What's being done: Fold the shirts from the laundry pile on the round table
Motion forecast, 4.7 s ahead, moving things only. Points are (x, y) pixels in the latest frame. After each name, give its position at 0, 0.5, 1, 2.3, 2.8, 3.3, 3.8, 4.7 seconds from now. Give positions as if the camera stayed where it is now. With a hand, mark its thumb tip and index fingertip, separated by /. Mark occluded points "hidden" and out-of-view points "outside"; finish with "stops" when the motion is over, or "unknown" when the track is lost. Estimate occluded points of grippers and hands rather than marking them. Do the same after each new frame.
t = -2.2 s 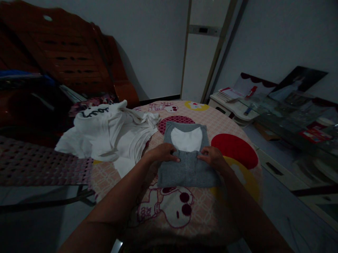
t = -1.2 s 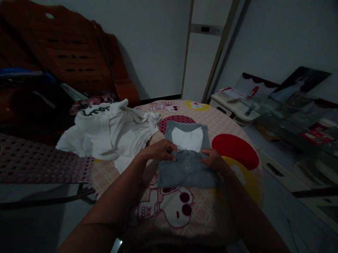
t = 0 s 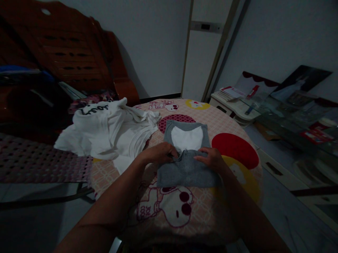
left hand: (171, 161)/(176, 165) (167, 164)/(172, 168) (167, 163)/(170, 166) (170, 153)/(168, 153) (169, 156)/(167, 154) (169, 142)/(172, 140) (165, 146)/(162, 147) (169, 159)/(162, 161)
right hand: (195, 158)/(197, 155) (197, 170)/(196, 170) (197, 171)/(197, 173) (198, 154)/(198, 156) (197, 156)/(198, 157) (198, 144)/(198, 145) (211, 148)/(211, 150) (215, 165)/(216, 164)

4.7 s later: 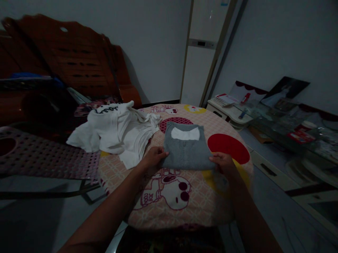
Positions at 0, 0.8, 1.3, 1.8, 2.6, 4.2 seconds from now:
left hand: (169, 153)/(162, 156) (165, 154)/(162, 158) (194, 160)/(196, 150) stops
right hand: (210, 159)/(211, 159) (208, 161)/(214, 163) (209, 163)/(209, 162) (203, 149)/(206, 153) (195, 143)/(194, 144) (203, 129)/(204, 126)

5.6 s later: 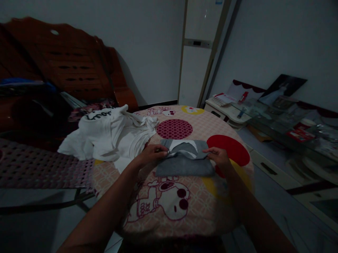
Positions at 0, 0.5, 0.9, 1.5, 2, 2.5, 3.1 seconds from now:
grey shirt with white panel: (185, 157) (184, 158) (184, 158) (184, 158) (185, 158) (185, 157) (191, 145)
left hand: (169, 153)/(168, 152) (166, 156)/(165, 155) (160, 143)/(158, 146) (162, 143)/(164, 143) (163, 144)/(163, 143) (165, 147)/(162, 147) (174, 131)/(175, 130)
right hand: (206, 153)/(205, 150) (206, 152)/(205, 155) (210, 145)/(209, 148) (202, 146)/(199, 142) (203, 147)/(201, 143) (203, 148)/(203, 145) (212, 143)/(214, 142)

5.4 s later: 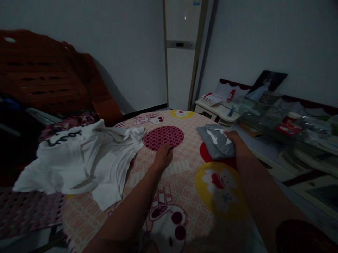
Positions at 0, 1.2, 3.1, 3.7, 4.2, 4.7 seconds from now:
white shirt with black lettering: (77, 145) (77, 145) (135, 146) (176, 142) (177, 142) (183, 141)
left hand: (170, 151)/(173, 147) (171, 152)/(175, 147) (171, 137)/(178, 147) (157, 148)/(163, 140) (163, 146)/(166, 144) (157, 130)/(155, 138)
right hand: (225, 131)/(228, 135) (215, 134)/(215, 132) (173, 148)/(173, 147) (202, 132)/(202, 134) (203, 133)/(200, 133) (207, 135)/(202, 135)

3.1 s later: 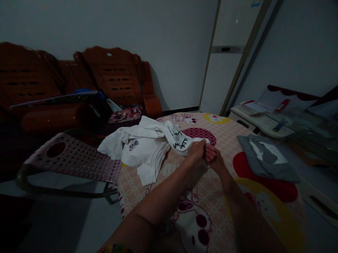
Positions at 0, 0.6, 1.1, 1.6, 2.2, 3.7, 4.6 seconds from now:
white shirt with black lettering: (178, 138) (211, 144) (212, 144) (223, 144) (197, 145) (204, 143) (199, 170)
left hand: (207, 138)/(212, 150) (189, 146)/(195, 140) (194, 145)/(198, 144) (197, 129)/(193, 136) (188, 145)/(186, 139) (180, 136)/(179, 139) (170, 138)/(170, 134)
right hand: (205, 150)/(205, 149) (240, 142)/(239, 143) (240, 143)/(235, 142) (246, 145)/(239, 145) (214, 152)/(215, 157) (227, 143)/(226, 142) (242, 150)/(244, 152)

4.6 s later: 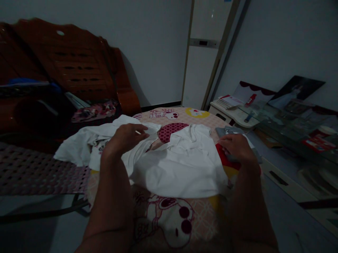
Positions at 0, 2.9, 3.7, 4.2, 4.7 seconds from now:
white shirt with black lettering: (181, 165) (183, 140) (178, 147) (183, 149) (188, 153)
left hand: (148, 136)/(148, 132) (165, 121)/(166, 107) (204, 174)/(205, 169) (212, 169)/(215, 167) unknown

